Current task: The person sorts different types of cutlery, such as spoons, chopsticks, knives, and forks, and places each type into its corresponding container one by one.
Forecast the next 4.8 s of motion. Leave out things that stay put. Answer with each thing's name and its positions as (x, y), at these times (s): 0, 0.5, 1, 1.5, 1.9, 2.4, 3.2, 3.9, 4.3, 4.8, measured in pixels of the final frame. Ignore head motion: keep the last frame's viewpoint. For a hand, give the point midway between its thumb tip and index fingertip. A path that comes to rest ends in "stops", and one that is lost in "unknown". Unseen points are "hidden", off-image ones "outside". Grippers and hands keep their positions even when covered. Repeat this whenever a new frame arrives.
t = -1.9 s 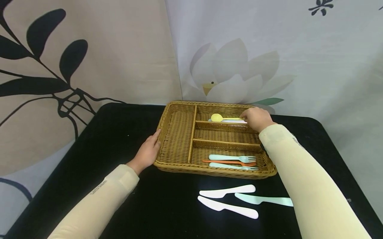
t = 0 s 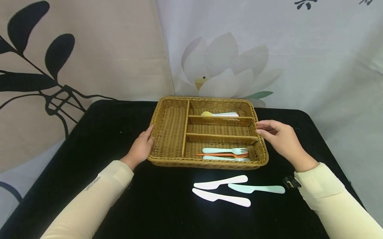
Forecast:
pale pink plastic knife: (221, 197) (221, 197) (221, 197) (221, 197) (221, 197) (221, 197) (220, 198) (213, 185) (211, 171) (206, 155)
right hand: (254, 128) (256, 155) (248, 181) (237, 192) (233, 197) (230, 201) (228, 202) (223, 189) (222, 177) (217, 161)

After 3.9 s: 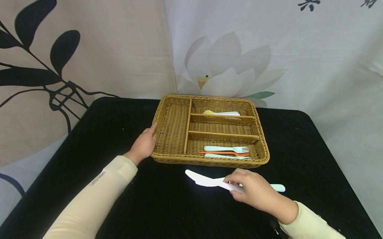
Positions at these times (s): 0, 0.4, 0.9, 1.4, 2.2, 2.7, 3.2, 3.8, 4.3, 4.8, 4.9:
pale pink plastic knife: (215, 182) (213, 168) (208, 153) (198, 145) (188, 129) (186, 127) (181, 121) (172, 118) (166, 120) (164, 126) (165, 127)
right hand: (225, 187) (224, 174) (219, 159) (209, 151) (195, 140) (189, 137) (180, 131) (169, 127) (161, 128) (159, 133) (159, 134)

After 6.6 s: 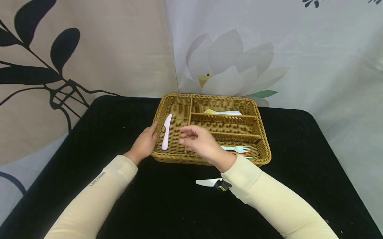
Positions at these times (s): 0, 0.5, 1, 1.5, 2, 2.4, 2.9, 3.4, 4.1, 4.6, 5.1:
mint green plastic knife: (255, 185) (255, 185) (255, 185) (255, 185) (255, 185) (261, 187) (261, 187) (262, 189) (258, 178) (249, 167) (238, 150)
right hand: (176, 136) (201, 146) (222, 170) (242, 180) (256, 182) (260, 185) (262, 189) (262, 191) (255, 182) (244, 171) (232, 157)

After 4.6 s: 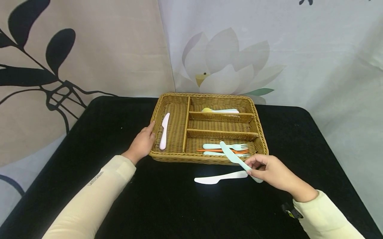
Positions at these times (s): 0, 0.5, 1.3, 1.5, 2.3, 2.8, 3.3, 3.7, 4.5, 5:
mint green plastic knife: (242, 163) (231, 147) (204, 125) (197, 122) (171, 121) (167, 124) (164, 127) (164, 130) (162, 134) (162, 134)
right hand: (242, 168) (230, 155) (201, 133) (192, 129) (166, 127) (162, 129) (160, 131) (160, 134) (162, 128) (177, 136)

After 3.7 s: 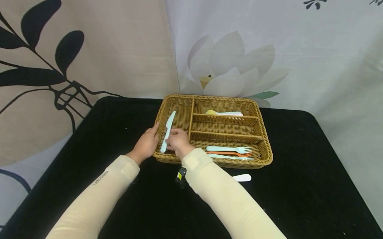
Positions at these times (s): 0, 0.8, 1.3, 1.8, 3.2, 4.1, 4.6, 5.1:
white plastic knife: (241, 178) (241, 178) (241, 178) (241, 178) (224, 180) (225, 183) (219, 181) (204, 164)
right hand: (164, 135) (167, 130) (182, 137) (200, 160) (226, 180) (226, 183) (219, 182) (205, 168)

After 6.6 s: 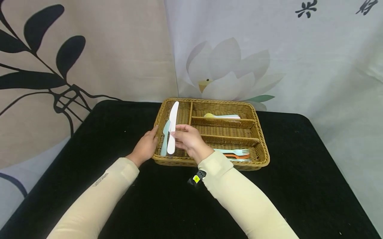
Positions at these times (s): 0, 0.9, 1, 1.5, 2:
white plastic knife: (173, 127) (167, 132) (167, 132) (167, 134) (167, 137)
right hand: (169, 130) (163, 133) (163, 133) (163, 136) (164, 138)

